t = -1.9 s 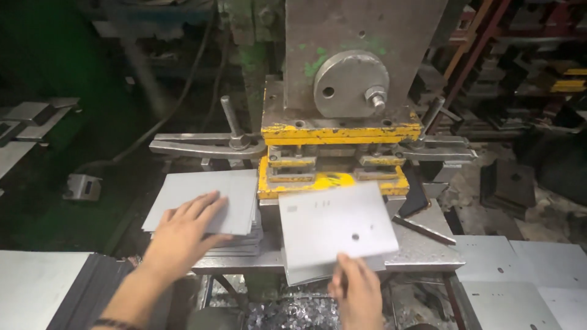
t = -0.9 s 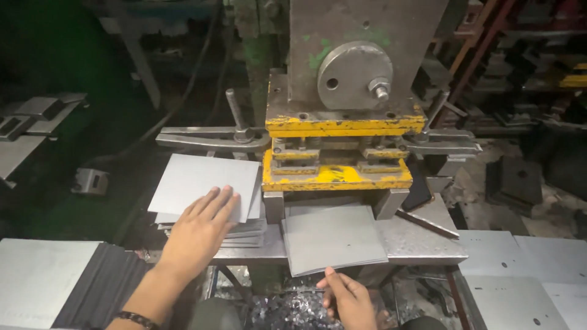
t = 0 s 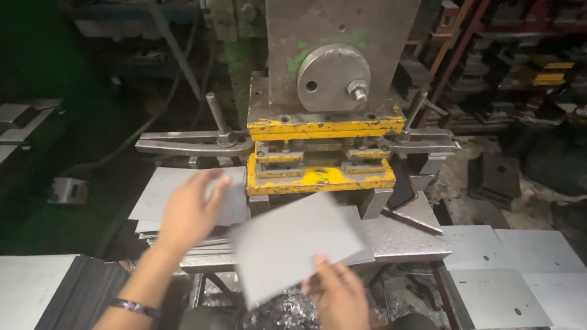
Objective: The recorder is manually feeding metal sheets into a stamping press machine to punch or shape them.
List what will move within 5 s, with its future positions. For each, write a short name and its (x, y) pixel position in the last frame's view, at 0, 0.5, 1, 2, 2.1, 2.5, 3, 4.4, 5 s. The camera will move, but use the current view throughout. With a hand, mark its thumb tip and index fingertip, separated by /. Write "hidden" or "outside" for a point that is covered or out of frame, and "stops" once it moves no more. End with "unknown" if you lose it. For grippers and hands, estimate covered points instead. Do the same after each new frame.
grey metal sheet: (298, 247) (324, 167) (325, 166) (326, 166) (324, 166) (324, 165) (315, 240) stops
grey metal sheet: (188, 194) (188, 194) (188, 194) (188, 194) (188, 194) (188, 194) (174, 186) (324, 166) (324, 167)
left hand: (229, 184)/(221, 174) (218, 206)/(201, 180) (219, 207)/(200, 181) (219, 205)/(199, 180) (218, 205)/(199, 180) (228, 222)/(202, 179) (151, 163)/(145, 166) (226, 206)/(216, 182) (227, 206)/(215, 181)
right hand: (322, 259)/(311, 260) (325, 177)/(321, 176) (318, 163)/(315, 166) (324, 170)/(319, 169) (326, 163)/(326, 164) (327, 160)/(325, 166) (336, 270)/(331, 288) (326, 162)/(322, 165) (326, 164)/(321, 167)

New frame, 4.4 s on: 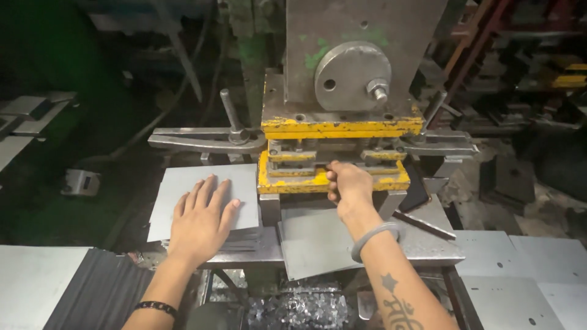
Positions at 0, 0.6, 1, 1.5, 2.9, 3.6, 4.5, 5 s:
grey metal sheet: (332, 167) (333, 168) (333, 166) (332, 165) (327, 244) stops
grey metal sheet: (205, 201) (205, 201) (205, 201) (205, 201) (264, 217) (333, 165) stops
left hand: (234, 205)/(223, 181) (234, 205)/(223, 179) (234, 204)/(223, 179) (233, 204)/(222, 180) (257, 189)/(225, 199) (238, 202)/(211, 176) stops
right hand: (334, 163)/(330, 166) (334, 165)/(329, 168) (336, 165)/(332, 166) (335, 169)/(336, 169) (296, 264)/(294, 255) (323, 178)/(319, 172) (329, 162)/(331, 168) (330, 163)/(326, 167)

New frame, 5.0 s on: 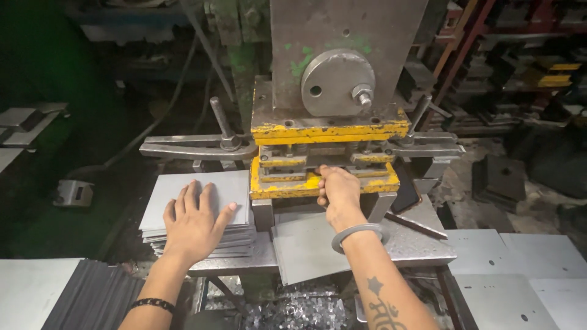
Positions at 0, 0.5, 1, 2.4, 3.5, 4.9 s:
grey metal sheet: (324, 170) (326, 171) (326, 170) (313, 246) stops
grey metal sheet: (195, 200) (195, 200) (195, 200) (292, 260) (325, 168) (327, 165)
grey metal sheet: hidden hidden hidden (194, 197) (194, 197) (173, 210)
left hand: (231, 208)/(206, 184) (232, 207)/(206, 184) (233, 209)/(206, 186) (263, 202)/(251, 197) (235, 212)/(204, 184) (110, 228)/(120, 240)
right hand: (323, 167)/(320, 171) (325, 175)/(322, 175) (326, 162)/(329, 168) (297, 263)/(291, 255) (322, 164)/(316, 170) (325, 164)/(324, 167)

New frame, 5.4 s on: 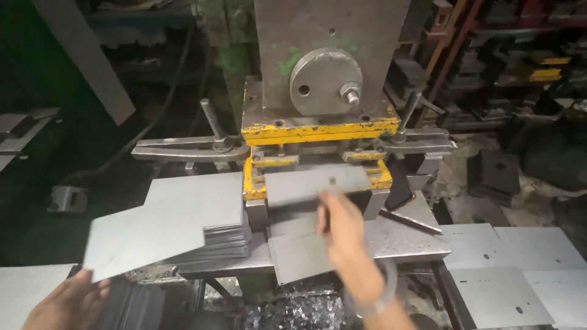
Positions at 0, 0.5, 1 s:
grey metal sheet: (317, 184) (318, 258) (318, 258)
grey metal sheet: (145, 238) (292, 224) (322, 170)
left hand: (88, 266)/(91, 276) (228, 237)/(241, 237) (244, 214)/(254, 210)
right hand: (325, 195)/(324, 204) (325, 268)/(320, 273) (312, 168)/(311, 173)

